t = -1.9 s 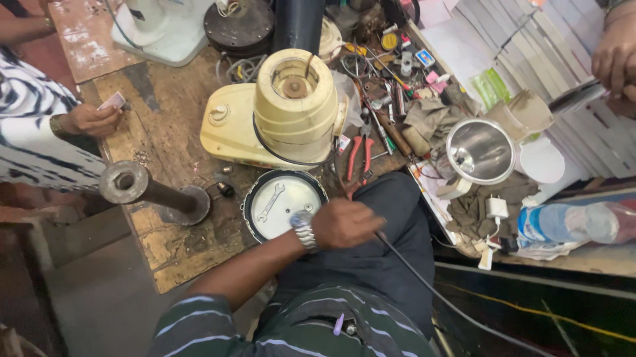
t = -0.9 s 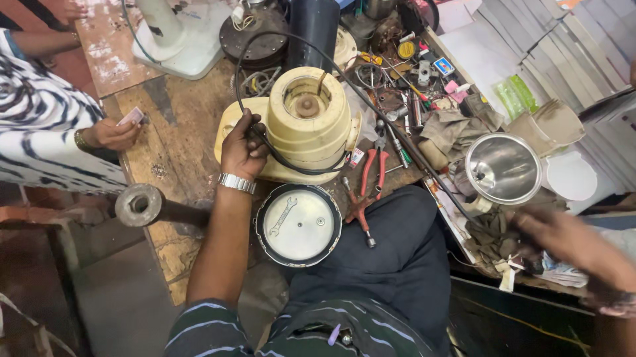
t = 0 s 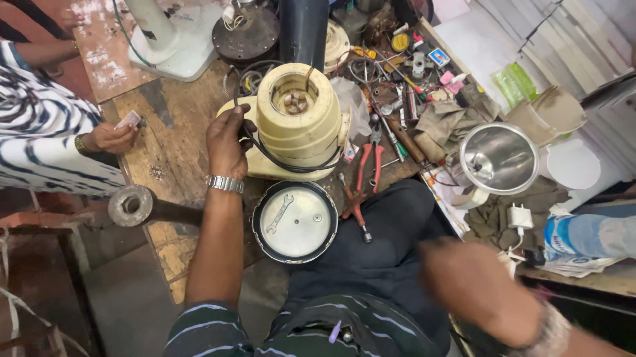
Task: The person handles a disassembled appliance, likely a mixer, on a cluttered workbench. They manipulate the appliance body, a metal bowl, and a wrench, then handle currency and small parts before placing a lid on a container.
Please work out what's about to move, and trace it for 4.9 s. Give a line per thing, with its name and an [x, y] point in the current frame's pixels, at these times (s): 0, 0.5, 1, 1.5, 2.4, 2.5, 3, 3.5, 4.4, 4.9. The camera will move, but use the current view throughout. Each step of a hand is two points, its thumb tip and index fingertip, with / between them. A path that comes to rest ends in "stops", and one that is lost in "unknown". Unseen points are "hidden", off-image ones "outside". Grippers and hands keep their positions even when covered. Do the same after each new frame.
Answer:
cream mixer base: [292, 123] [292, 123] [292, 123] [292, 123] [292, 123] [292, 123] [292, 123] [292, 123] [258, 113] [169, 86]
black power cord: [268, 159] [288, 163] [285, 171] [285, 172] [283, 179] [283, 180] [284, 177] [300, 177] [247, 146] [183, 116]
steel mixer jar: [499, 159] [499, 159] [499, 159] [499, 159] [499, 159] [499, 159] [493, 163] [492, 161] [485, 156] [488, 152]
left hand: [236, 107]/[248, 108] [260, 103]/[264, 90] [223, 95]/[251, 106] [243, 90]/[256, 101] [254, 97]/[249, 103] [263, 96]/[259, 97] [271, 88]/[269, 85] [281, 143]/[252, 108] [325, 119]/[333, 64] [188, 46]/outside
right hand: [431, 272]/[437, 266] [245, 82]/[255, 79] [317, 65]/[312, 42] [250, 96]/[228, 76] [358, 132]/[365, 103] [424, 151]/[433, 130] [481, 189]/[489, 170] [476, 192]/[491, 178] [448, 194]/[465, 176] [455, 187]/[472, 172]

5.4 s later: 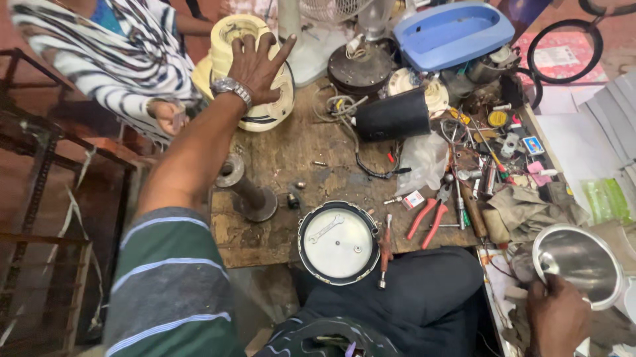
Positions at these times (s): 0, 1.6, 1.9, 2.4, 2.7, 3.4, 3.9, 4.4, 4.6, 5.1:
steel mixer jar: [577, 266] hidden [238, 28] stops
round metal lid with black rim: [338, 243] [338, 243] [338, 243] [338, 243] [338, 243] [344, 244] [333, 201] stops
red multi-arm socket wrench: [386, 250] [386, 250] [386, 250] [386, 250] [386, 250] [381, 248] [412, 209] [439, 195] stops
purple banknotes: [180, 119] hidden hidden hidden hidden [353, 267] [336, 214] [371, 249] [371, 249] [368, 254]
right hand: [537, 283]/[547, 279] [361, 234]/[372, 207] [354, 243]/[364, 216] [366, 248]/[378, 223] [405, 263]/[423, 244] [363, 286]/[382, 254] [402, 231]/[414, 209] [444, 270]/[450, 258] [454, 312]/[460, 300] [426, 297]/[441, 291]

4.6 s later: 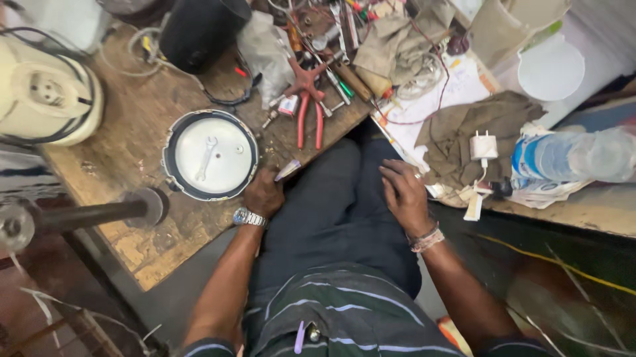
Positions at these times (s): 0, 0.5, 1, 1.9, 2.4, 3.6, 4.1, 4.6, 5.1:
purple banknotes: [288, 170] [287, 178] [295, 176] [294, 149] hidden [313, 186] [347, 184] [351, 192] [310, 169]
yellow and red plastic bag: hidden [381, 159] [390, 175] outside outside outside hidden hidden hidden
left hand: [279, 176]/[275, 169] [280, 185]/[272, 178] [287, 183]/[281, 178] [290, 155]/[283, 141] [299, 161]/[295, 140] [308, 190]/[299, 182] [331, 187]/[340, 183] [325, 183]/[337, 177] [285, 163]/[298, 161]
right hand: [384, 179]/[382, 167] [374, 171]/[386, 158] [379, 186]/[380, 177] outside outside [339, 189]/[338, 174] [369, 181]/[367, 171] [361, 174]/[362, 157] [326, 157]/[327, 146]

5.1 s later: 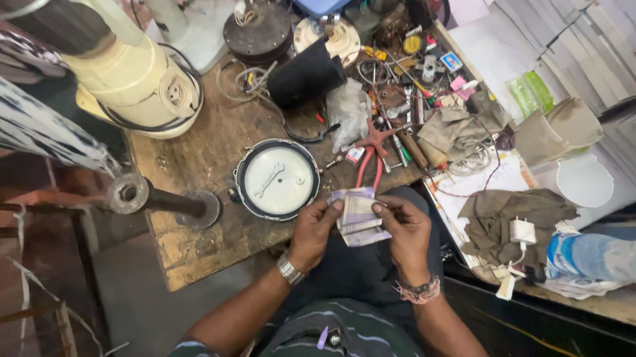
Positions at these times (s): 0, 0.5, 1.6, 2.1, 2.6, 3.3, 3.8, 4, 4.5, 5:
small silver wrench: [269, 180] [269, 180] [269, 180] [269, 180] [269, 180] [283, 167] [282, 169] [281, 168] [244, 130] [263, 136]
purple banknotes: [360, 215] [340, 201] [331, 193] [341, 215] hidden hidden hidden hidden hidden hidden
left hand: [340, 204]/[350, 205] [326, 195]/[336, 191] [307, 168]/[320, 165] [336, 220]/[333, 197] [267, 166]/[265, 157] [282, 175]/[276, 167] [279, 174]/[277, 172] [276, 174]/[273, 168] [244, 135]/[238, 131] [263, 159]/[260, 153]
right hand: [377, 208]/[380, 199] [379, 204]/[363, 197] [378, 203]/[359, 212] [347, 212]/[342, 206] outside [315, 348]/[322, 335] [314, 348]/[324, 340] [303, 341]/[299, 330] [340, 200]/[334, 189] [342, 194]/[342, 187]

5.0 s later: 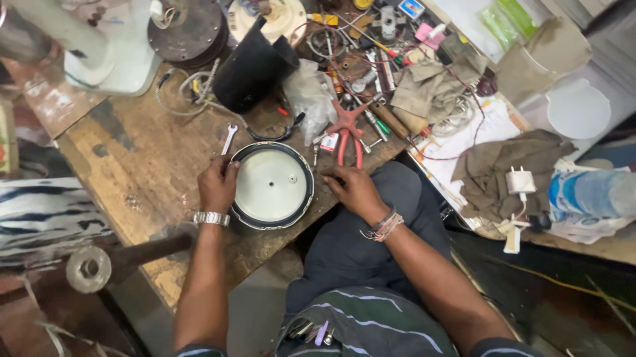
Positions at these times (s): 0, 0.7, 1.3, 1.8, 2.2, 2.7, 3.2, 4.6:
red multi-arm socket wrench: [346, 119] [343, 111] [354, 114] [370, 102] stops
clear plastic bag of small parts: [310, 97] [310, 97] [318, 96] [303, 119] [309, 129] [310, 117] [308, 117] [302, 122]
left hand: [236, 163]/[231, 158] [275, 152]/[274, 142] [316, 92]/[320, 82] [290, 146]/[299, 138] [307, 137]/[297, 144] [302, 121]/[303, 121] [298, 127]/[300, 125] [327, 168]/[324, 153]
right hand: [326, 181]/[324, 173] [338, 128]/[337, 104] [347, 128]/[340, 104] [335, 145]/[314, 125] [337, 127]/[340, 126] [320, 222]/[322, 214] [319, 228]/[321, 216] [329, 164]/[322, 152]

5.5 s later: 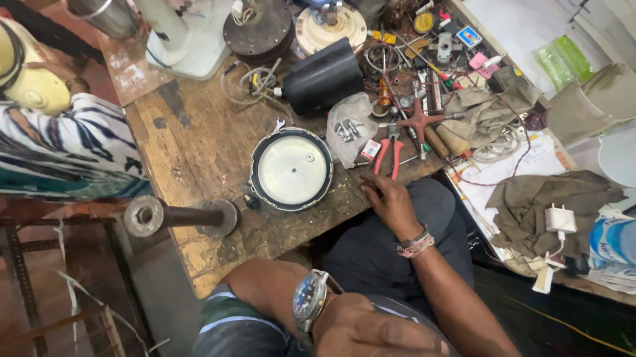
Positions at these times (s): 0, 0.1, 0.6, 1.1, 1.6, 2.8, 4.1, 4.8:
small metal valve: hidden hidden hidden [349, 207] [355, 159] hidden [350, 149] hidden
small metal valve: hidden hidden hidden hidden [367, 151] hidden [371, 148] [399, 136]
left hand: [410, 335]/[433, 345] [406, 332]/[426, 342] [392, 283]/[403, 269] [350, 209]/[347, 205] [367, 165]/[360, 146] outside/[369, 355] [354, 157]/[350, 149] [352, 143]/[350, 146]
right hand: [363, 189]/[364, 176] [363, 190]/[363, 177] [367, 150]/[365, 140] [351, 129]/[353, 130] [369, 162]/[367, 151] [371, 182]/[371, 174] [367, 152]/[371, 142] [401, 138]/[401, 126]

